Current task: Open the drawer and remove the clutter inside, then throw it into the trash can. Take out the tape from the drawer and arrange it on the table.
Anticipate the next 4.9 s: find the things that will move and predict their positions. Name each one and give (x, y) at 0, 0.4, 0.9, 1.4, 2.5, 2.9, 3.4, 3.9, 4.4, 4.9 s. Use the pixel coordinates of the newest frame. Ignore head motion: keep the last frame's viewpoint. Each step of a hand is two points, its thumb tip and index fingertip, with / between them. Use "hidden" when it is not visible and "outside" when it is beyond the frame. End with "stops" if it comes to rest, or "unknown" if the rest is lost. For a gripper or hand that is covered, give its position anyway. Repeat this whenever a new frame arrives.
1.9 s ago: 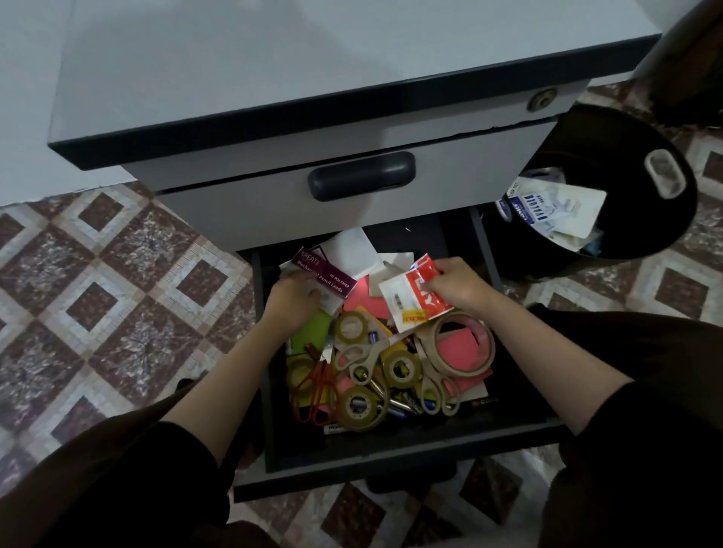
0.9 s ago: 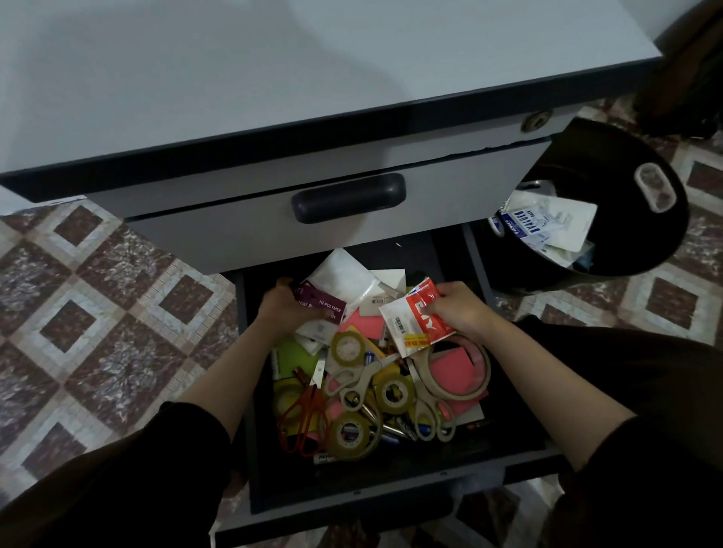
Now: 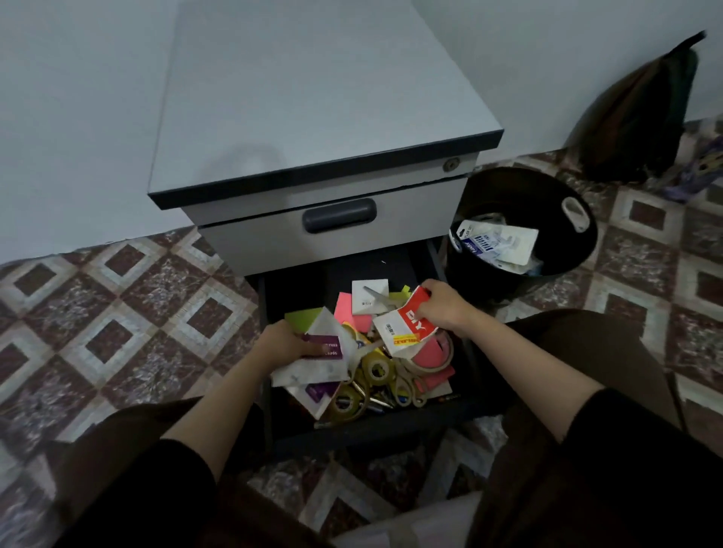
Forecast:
purple and white packaging: (316, 359) (360, 344) (460, 279) (500, 250) hidden hidden hidden hidden hidden hidden
red and white DIY packaging: (406, 324) (436, 309) (522, 275) (570, 269) (576, 234) (526, 193) (512, 216) stops
left hand: (331, 345)/(309, 352) (345, 325)/(345, 349) (426, 249)/(439, 270) (488, 244)/(489, 255) (528, 206)/(522, 223) (507, 220)/(518, 227) (460, 244)/(461, 265) (343, 331)/(353, 348) (317, 359)/(325, 370) (333, 370)/(336, 366)
right hand: (417, 311)/(412, 301) (466, 297)/(446, 303) (567, 259)/(548, 261) (628, 260)/(601, 257) (605, 223)/(592, 218) (565, 192)/(574, 188) (485, 228)/(499, 231) (395, 308)/(402, 317) (390, 340)/(394, 350) (405, 348)/(414, 303)

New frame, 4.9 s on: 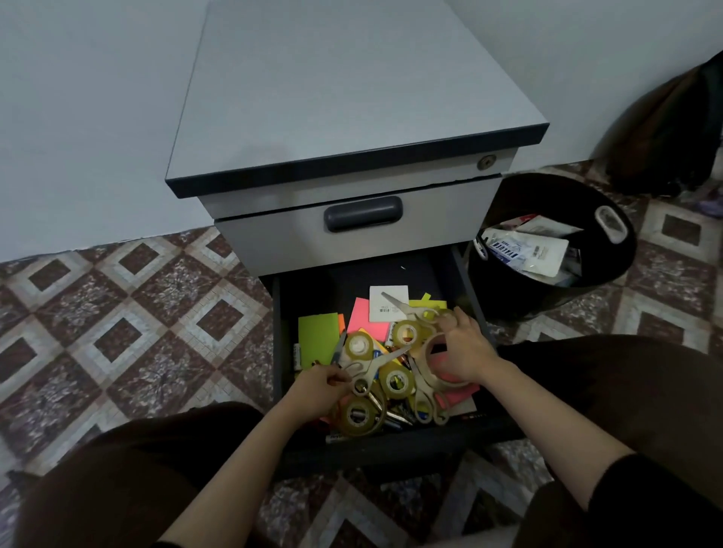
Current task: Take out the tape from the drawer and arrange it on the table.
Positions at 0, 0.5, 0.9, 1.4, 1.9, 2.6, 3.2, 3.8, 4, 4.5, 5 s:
wide cream masking tape roll: (445, 360) (442, 361) (440, 362) (440, 362) (439, 362) (434, 364) (434, 363) (419, 310) (422, 283) (442, 116) (369, 40)
large thin yellowish tape roll: (359, 409) (359, 409) (359, 409) (359, 409) (358, 398) (360, 363) (361, 349) (353, 300) (340, 282) (277, 129) (264, 110)
left hand: (350, 380)/(352, 375) (350, 390)/(350, 384) (346, 385)/(341, 368) (344, 375)/(337, 362) (349, 377)/(343, 371) (376, 396)/(340, 343) (379, 371)/(336, 330) (376, 329)/(326, 281) (366, 310)/(315, 262) (322, 161)/(258, 146) (287, 128)/(240, 111)
right hand: (428, 358)/(437, 311) (436, 386)/(441, 322) (423, 382)/(442, 331) (422, 384)/(441, 330) (426, 386)/(443, 327) (419, 387)/(441, 330) (417, 386)/(438, 328) (413, 347)/(432, 285) (410, 322)/(435, 250) (413, 140)/(451, 81) (335, 43)/(389, 23)

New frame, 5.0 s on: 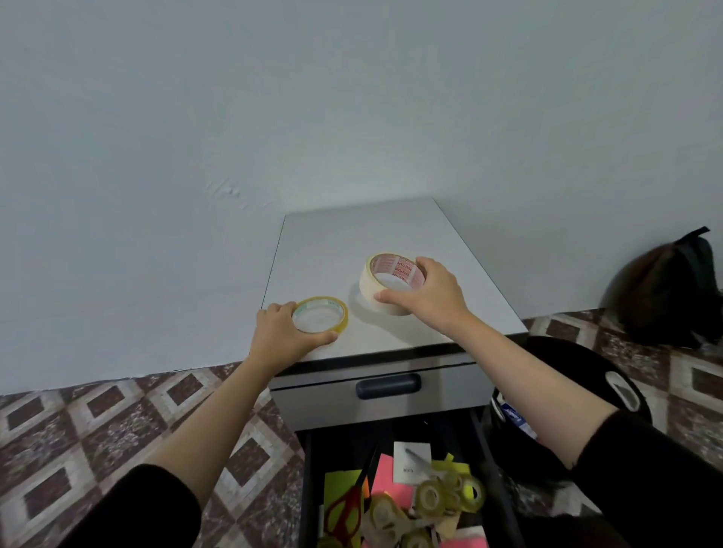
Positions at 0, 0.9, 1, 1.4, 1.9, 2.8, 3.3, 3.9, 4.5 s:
wide cream masking tape roll: (392, 282) (341, 261) (333, 261) (321, 268) (319, 269) (316, 261) (313, 259) (310, 266) (312, 267)
large thin yellowish tape roll: (319, 318) (320, 286) (320, 286) (320, 286) (320, 286) (314, 277) (312, 276) (308, 283) (315, 286)
left hand: (334, 331)/(302, 314) (320, 303)/(288, 280) (315, 307)/(287, 283) (313, 306)/(285, 281) (313, 307)/(285, 283) (313, 306)/(285, 281) (314, 306)/(285, 282) (313, 307)/(285, 283) (305, 354)/(307, 347)
right hand: (370, 294)/(406, 268) (326, 271)/(354, 239) (319, 271)/(346, 239) (308, 278)/(333, 243) (304, 283)/(329, 245) (302, 288)/(330, 236) (300, 286)/(329, 239) (297, 293)/(326, 243) (353, 318)/(351, 325)

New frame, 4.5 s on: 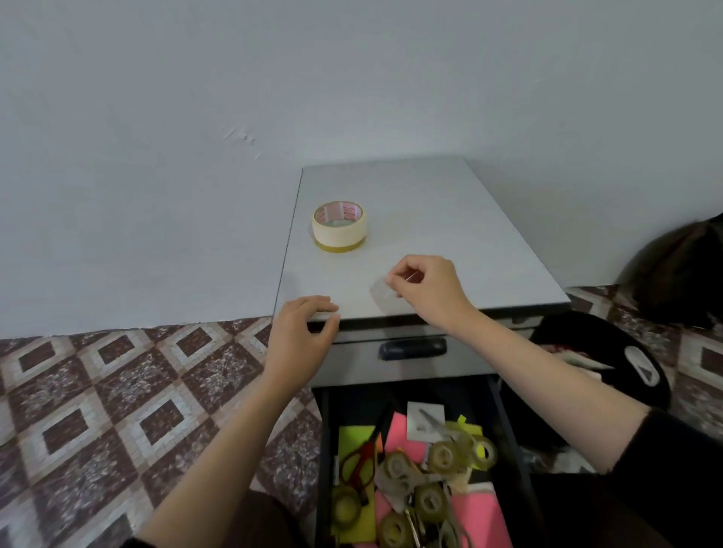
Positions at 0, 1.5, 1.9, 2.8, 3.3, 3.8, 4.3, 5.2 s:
small yellow tape roll: (394, 531) (400, 535) (398, 522) (375, 384) (347, 285) (345, 260) (339, 264) (339, 264)
small yellow tape roll: (430, 501) (429, 501) (433, 496) (441, 375) (420, 280) (403, 269) (371, 276) (338, 294)
left hand: (336, 312)/(338, 305) outside/(397, 502) (406, 539)/(393, 497) (381, 395)/(357, 367) (356, 290)/(330, 271) (353, 267)/(333, 250) (318, 285)/(308, 267) (315, 336)/(317, 320)
right hand: (389, 277)/(388, 284) (421, 523)/(433, 475) (425, 510)/(433, 471) (422, 389)/(439, 352) (402, 288)/(423, 267) (388, 276)/(407, 257) (357, 284)/(378, 252) (375, 307)/(377, 309)

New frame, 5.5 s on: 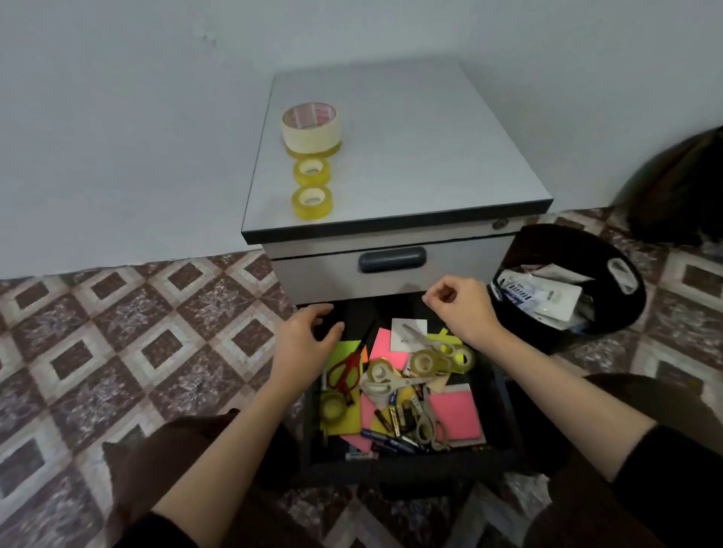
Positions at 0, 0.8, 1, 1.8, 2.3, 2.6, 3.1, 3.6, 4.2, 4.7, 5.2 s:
small yellow tape roll: (333, 407) (336, 408) (337, 407) (342, 404) (337, 316) (333, 259) (352, 195) (365, 197) stops
small yellow tape roll: (424, 364) (423, 363) (422, 363) (418, 364) (408, 302) (405, 248) (426, 190) (429, 188) (417, 191) (413, 192) (411, 193)
left hand: (339, 319)/(329, 301) (339, 400)/(337, 395) (335, 417)/(331, 406) (346, 410)/(345, 376) (345, 331)/(336, 291) (346, 273)/(331, 224) (361, 208)/(351, 171) (375, 210)/(361, 164) (323, 232)/(289, 185) (318, 236)/(282, 189) (378, 335)/(371, 320)
right hand: (425, 297)/(427, 303) (425, 372)/(417, 348) (432, 372)/(413, 347) (419, 377)/(417, 349) (393, 317)/(406, 286) (390, 264)/(401, 228) (412, 203)/(429, 171) (415, 200)/(436, 167) (410, 201)/(423, 168) (403, 204)/(425, 164) (463, 305)/(463, 305)

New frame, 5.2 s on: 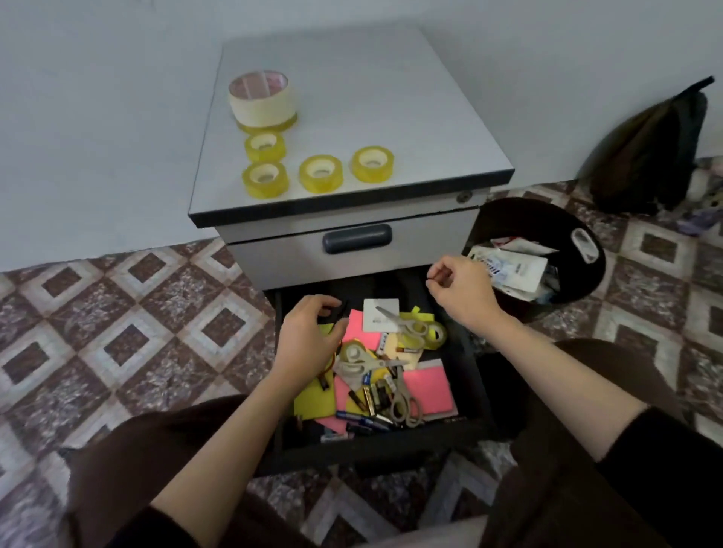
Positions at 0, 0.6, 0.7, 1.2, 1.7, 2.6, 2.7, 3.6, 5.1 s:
small yellow tape roll: (352, 353) (352, 353) (355, 353) (353, 357) (339, 344) (325, 282) (329, 256) (329, 128) (389, 96)
small yellow tape roll: (433, 334) (433, 334) (429, 328) (429, 336) (417, 341) (395, 271) (400, 243) (404, 131) (392, 139)
left hand: (344, 316)/(336, 301) (350, 348)/(353, 332) (348, 351)/(361, 335) (345, 358)/(363, 339) (342, 356)/(341, 328) (341, 297)/(321, 260) (343, 271)/(325, 233) (342, 141)/(325, 100) (398, 109)/(382, 87)
right hand: (429, 281)/(429, 281) (421, 340)/(427, 319) (426, 340)/(429, 316) (434, 341)/(433, 324) (425, 355)/(426, 338) (384, 288)/(391, 246) (388, 258)/(399, 212) (394, 130)/(418, 92) (448, 122)/(442, 130)

